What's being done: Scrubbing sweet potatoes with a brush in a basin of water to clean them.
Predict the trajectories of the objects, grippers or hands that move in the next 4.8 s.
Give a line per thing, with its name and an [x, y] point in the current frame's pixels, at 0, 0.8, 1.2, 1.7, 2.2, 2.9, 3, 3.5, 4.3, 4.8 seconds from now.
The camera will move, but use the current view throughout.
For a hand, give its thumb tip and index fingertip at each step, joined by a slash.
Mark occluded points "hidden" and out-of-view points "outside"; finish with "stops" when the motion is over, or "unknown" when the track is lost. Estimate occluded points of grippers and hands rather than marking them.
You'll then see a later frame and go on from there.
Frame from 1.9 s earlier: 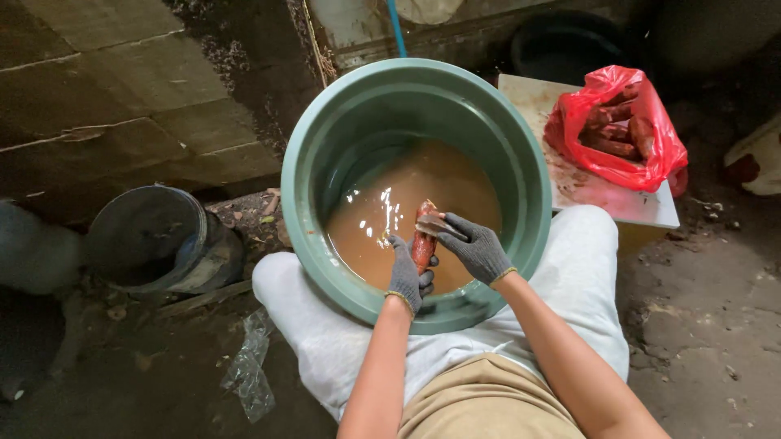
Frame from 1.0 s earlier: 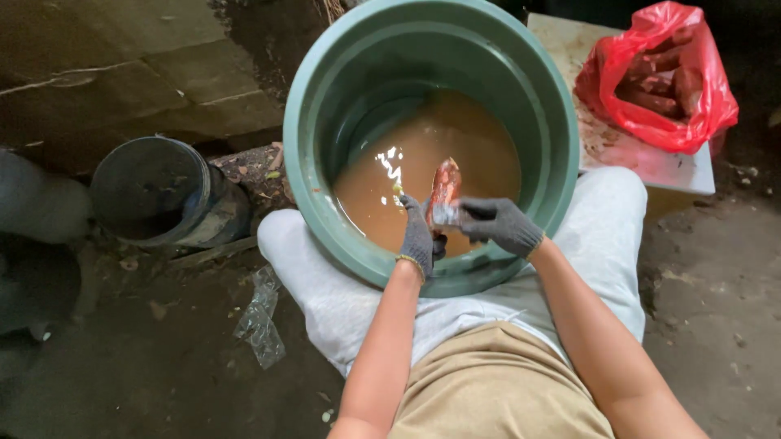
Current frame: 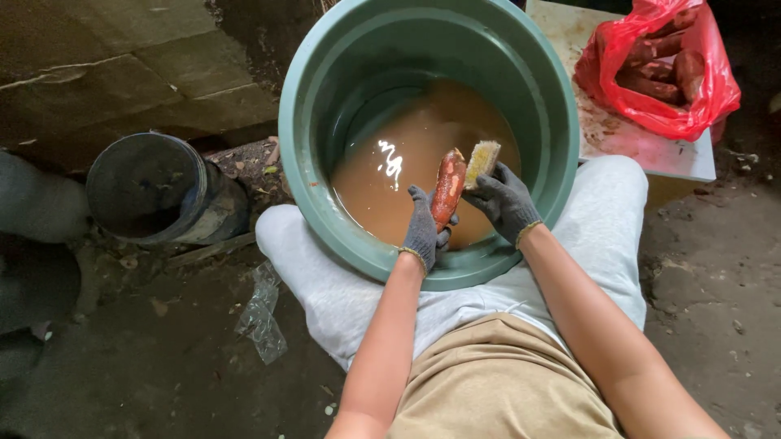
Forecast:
reddish sweet potato: [448, 188] [443, 194] [444, 192] [440, 188] [420, 185] [430, 184] [431, 184] [431, 184] [439, 192] [452, 195]
small scrub brush: [482, 163] [453, 173] [459, 175] [463, 171] [460, 201] [461, 201] [463, 208] [458, 204] [448, 197] [473, 174]
left hand: [411, 185]/[447, 184] [410, 184]/[447, 186] [411, 183]/[448, 185] [416, 184]/[439, 192] [400, 183]/[430, 194] [407, 179]/[435, 186] [409, 178]/[434, 185] [408, 181]/[436, 193] [416, 182]/[443, 197] [424, 184]/[448, 208]
right hand: [477, 173]/[480, 163] [459, 190]/[456, 169] [457, 188]/[455, 178] [461, 192]/[464, 168] [457, 209]/[467, 201] [449, 219]/[468, 201] [449, 220]/[467, 203] [447, 225]/[462, 194] [452, 208]/[456, 182] [465, 194]/[474, 170]

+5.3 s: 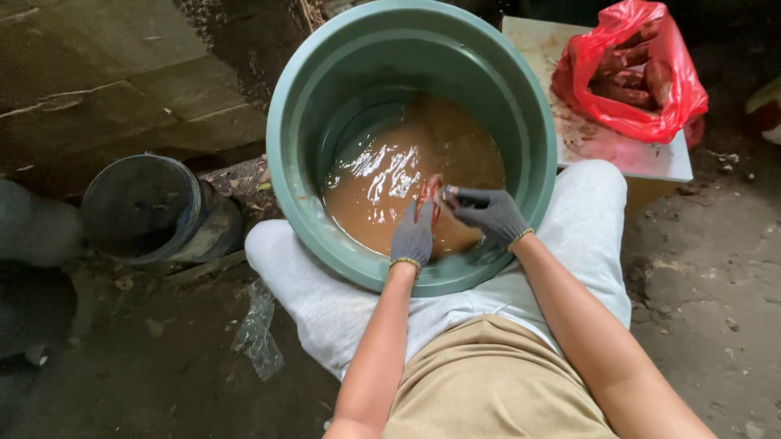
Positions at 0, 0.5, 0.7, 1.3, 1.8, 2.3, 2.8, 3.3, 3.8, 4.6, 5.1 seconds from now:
reddish sweet potato: [428, 201] [434, 212] [430, 208] [432, 212] [443, 215] [439, 225] [442, 214] [420, 194] [422, 215] [431, 221] [431, 236]
small scrub brush: [450, 198] [462, 194] [452, 197] [450, 200] [468, 195] [451, 213] [461, 198] [456, 197] [466, 191] [464, 186] [445, 220]
left hand: [431, 198]/[423, 197] [445, 220]/[420, 199] [444, 220]/[419, 196] [450, 223]/[424, 195] [453, 228]/[428, 207] [450, 225]/[429, 204] [451, 226]/[428, 201] [437, 206]/[404, 192] [419, 227]/[407, 205] [433, 236]/[417, 235] [443, 246]/[420, 240]
right hand: [453, 214]/[455, 193] [458, 200]/[466, 181] [453, 207]/[458, 187] [447, 219]/[452, 192] [459, 209]/[463, 187] [451, 223]/[452, 199] [460, 215]/[463, 191] [457, 214]/[458, 190] [466, 204]/[471, 185] [464, 204]/[472, 182] [446, 231]/[448, 206]

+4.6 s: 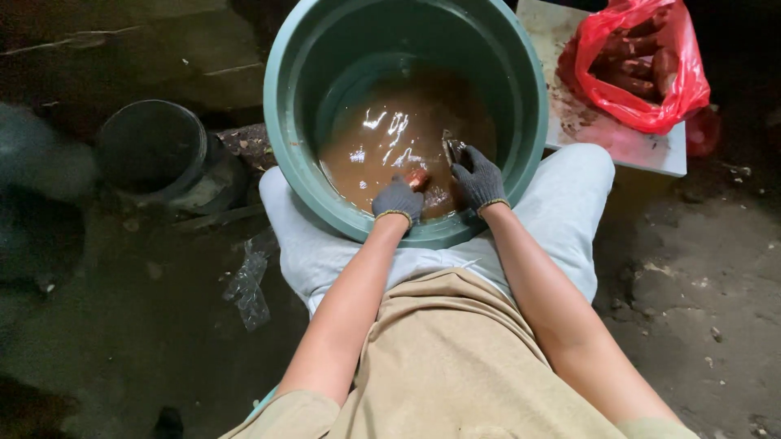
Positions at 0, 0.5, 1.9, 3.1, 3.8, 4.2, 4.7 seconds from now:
small scrub brush: [453, 150] [429, 179] [447, 162] [447, 163] [435, 170] stops
left hand: [417, 194]/[402, 194] [423, 202]/[403, 196] [432, 188]/[411, 183] stops
right hand: [451, 167]/[461, 147] [428, 189]/[434, 166] [438, 171]/[446, 148] [438, 173]/[448, 151] [435, 185]/[440, 159] [436, 188]/[439, 162] [434, 180]/[440, 158]

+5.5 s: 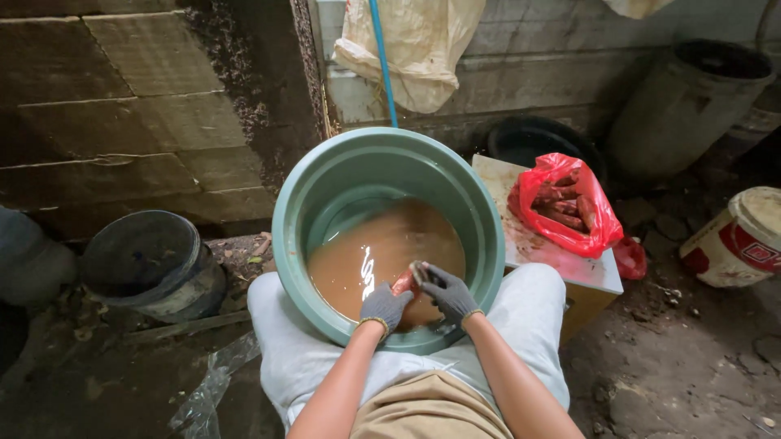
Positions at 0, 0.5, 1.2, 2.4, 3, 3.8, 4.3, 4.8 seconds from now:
left hand: [413, 295]/[396, 295] [414, 295]/[394, 296] [411, 294]/[395, 294] [410, 295]/[393, 294] [413, 296]/[398, 290] [409, 298]/[398, 286] [410, 294]/[397, 284] [411, 291]/[395, 277]

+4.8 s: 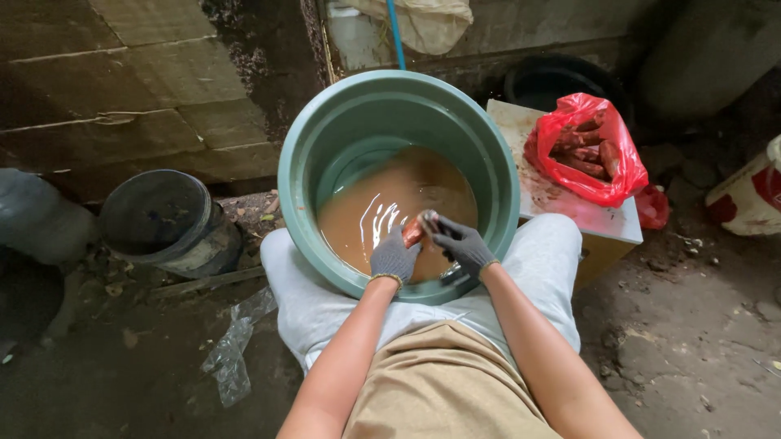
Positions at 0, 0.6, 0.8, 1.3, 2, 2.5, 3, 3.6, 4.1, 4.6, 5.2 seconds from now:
reddish sweet potato: [411, 234] [413, 222] [409, 223] [413, 223] [411, 218] [410, 218] [402, 228] [406, 251] [409, 252] [405, 252] [409, 244]
small scrub brush: [430, 224] [444, 216] [433, 224] [438, 220] [424, 233] [426, 236] [439, 225] stops
left hand: [420, 244]/[404, 230] [419, 239]/[402, 226] [419, 237]/[400, 225] [420, 238]/[403, 227] [420, 231]/[401, 225] [422, 227]/[398, 220] [411, 238]/[393, 234] [405, 250]/[405, 248] [392, 257]/[394, 259] [400, 261]/[397, 261] [410, 242]/[401, 246]
right hand: [430, 236]/[437, 218] [445, 223]/[450, 211] [434, 235]/[439, 216] [439, 231]/[444, 213] [429, 247]/[424, 228] [431, 247]/[431, 231] [439, 236]/[444, 227] [442, 228]/[451, 214] stops

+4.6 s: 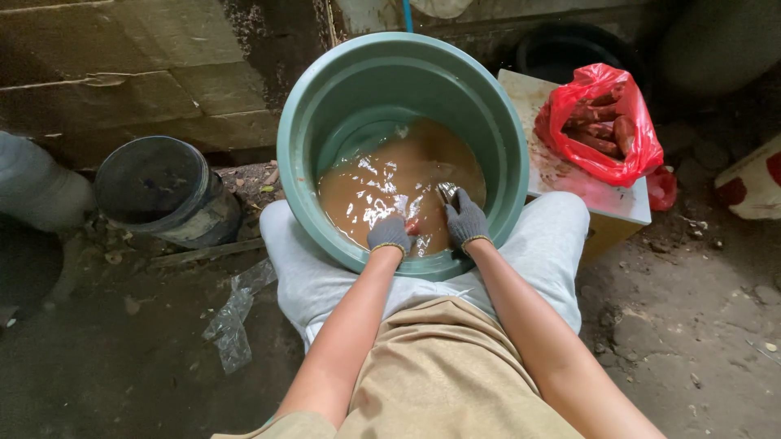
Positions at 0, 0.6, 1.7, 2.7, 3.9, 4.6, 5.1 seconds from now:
reddish sweet potato: [410, 227] [415, 219] [432, 212] [417, 217] [420, 208] stops
small scrub brush: [447, 195] [447, 194] [460, 188] [431, 207] [437, 202] [438, 197] [436, 205]
left hand: [405, 236]/[401, 236] [416, 216]/[406, 220] [448, 236]/[418, 219] [435, 229]/[416, 227] [431, 216]/[415, 222] [414, 199]/[408, 228] [408, 195]/[412, 221]
right hand: [445, 206]/[455, 190] [445, 204]/[456, 189] [446, 210]/[460, 189] [435, 215]/[439, 197] stops

